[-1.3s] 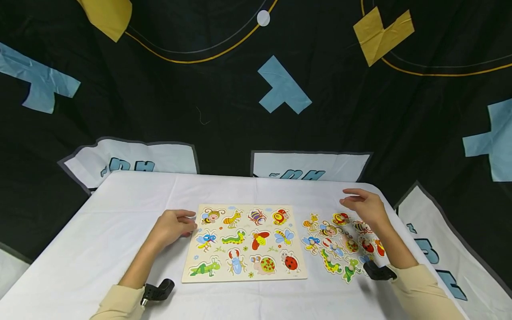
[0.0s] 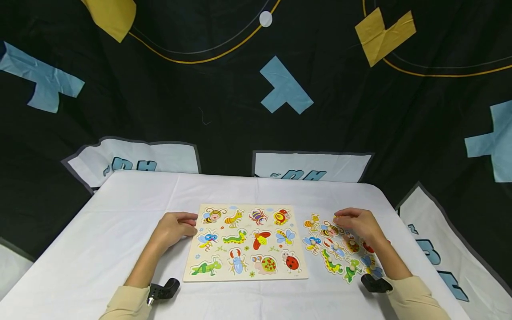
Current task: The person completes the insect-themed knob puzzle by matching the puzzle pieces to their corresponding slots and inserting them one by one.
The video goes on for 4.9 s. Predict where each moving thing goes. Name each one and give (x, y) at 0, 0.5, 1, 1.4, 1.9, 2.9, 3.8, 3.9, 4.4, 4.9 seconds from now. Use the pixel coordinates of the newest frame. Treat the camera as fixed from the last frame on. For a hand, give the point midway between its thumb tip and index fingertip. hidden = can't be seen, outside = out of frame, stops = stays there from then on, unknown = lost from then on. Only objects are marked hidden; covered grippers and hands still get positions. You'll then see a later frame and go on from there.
bee puzzle piece: (330, 229) (330, 229) (330, 229) (330, 229) (327, 229) (327, 229) (312, 220) (309, 219) (295, 215) (279, 210)
right hand: (328, 215) (320, 225) (321, 228) (321, 228) (321, 228) (322, 227) (306, 219) (304, 218) (289, 213) (273, 207)

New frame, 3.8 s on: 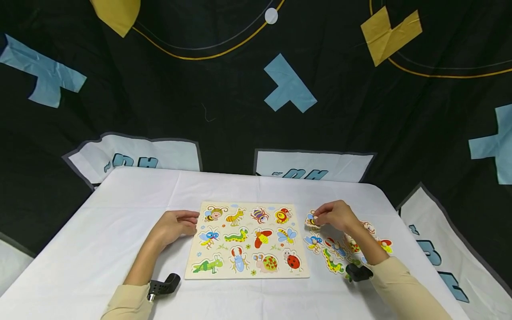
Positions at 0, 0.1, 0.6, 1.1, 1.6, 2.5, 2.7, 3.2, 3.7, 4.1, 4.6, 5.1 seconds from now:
bee puzzle piece: (314, 220) (311, 218) (296, 214) (281, 209) (259, 204) (228, 206) (224, 207) (219, 206) (214, 208) (212, 212) stops
right hand: (308, 218) (305, 217) (290, 212) (275, 206) (253, 202) (222, 204) (219, 204) (214, 203) (208, 207) (207, 211) stops

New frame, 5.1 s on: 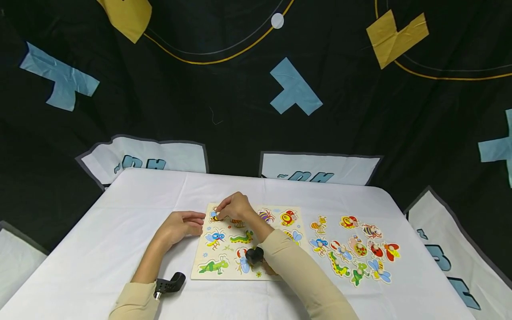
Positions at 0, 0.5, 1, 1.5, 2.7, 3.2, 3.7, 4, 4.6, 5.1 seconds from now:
right hand: (212, 214) (212, 214) (221, 210) (244, 206) (292, 208) (304, 213) (308, 219) (309, 221) stops

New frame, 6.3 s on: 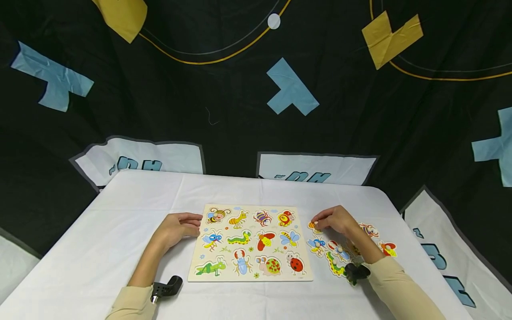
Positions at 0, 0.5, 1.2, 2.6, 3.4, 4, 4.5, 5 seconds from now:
orange ant puzzle piece: (316, 225) (311, 220) (299, 216) (268, 206) (248, 209) (241, 213) (237, 217) (236, 219)
right hand: (307, 223) (303, 217) (291, 212) (260, 204) (242, 206) (234, 211) (231, 215) (229, 217)

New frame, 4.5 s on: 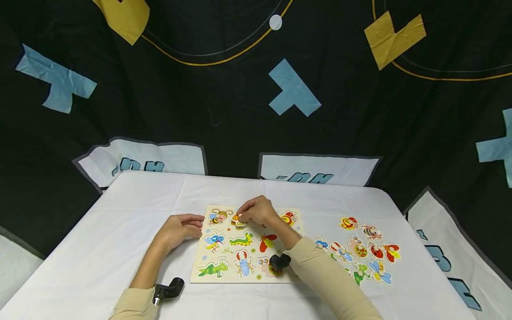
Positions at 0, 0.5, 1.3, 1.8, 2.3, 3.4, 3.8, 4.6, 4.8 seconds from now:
right hand: (233, 216) (231, 218) (231, 218) (231, 219) (232, 219) (232, 219) (232, 219) (249, 213) (255, 212)

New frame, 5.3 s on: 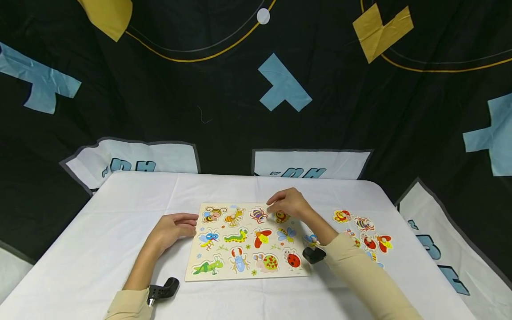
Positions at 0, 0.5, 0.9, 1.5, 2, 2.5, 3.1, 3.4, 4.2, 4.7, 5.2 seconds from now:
right hand: (262, 206) (280, 205) (296, 204) (317, 200) (332, 201) (343, 205) (351, 214) (352, 217) (354, 222) stops

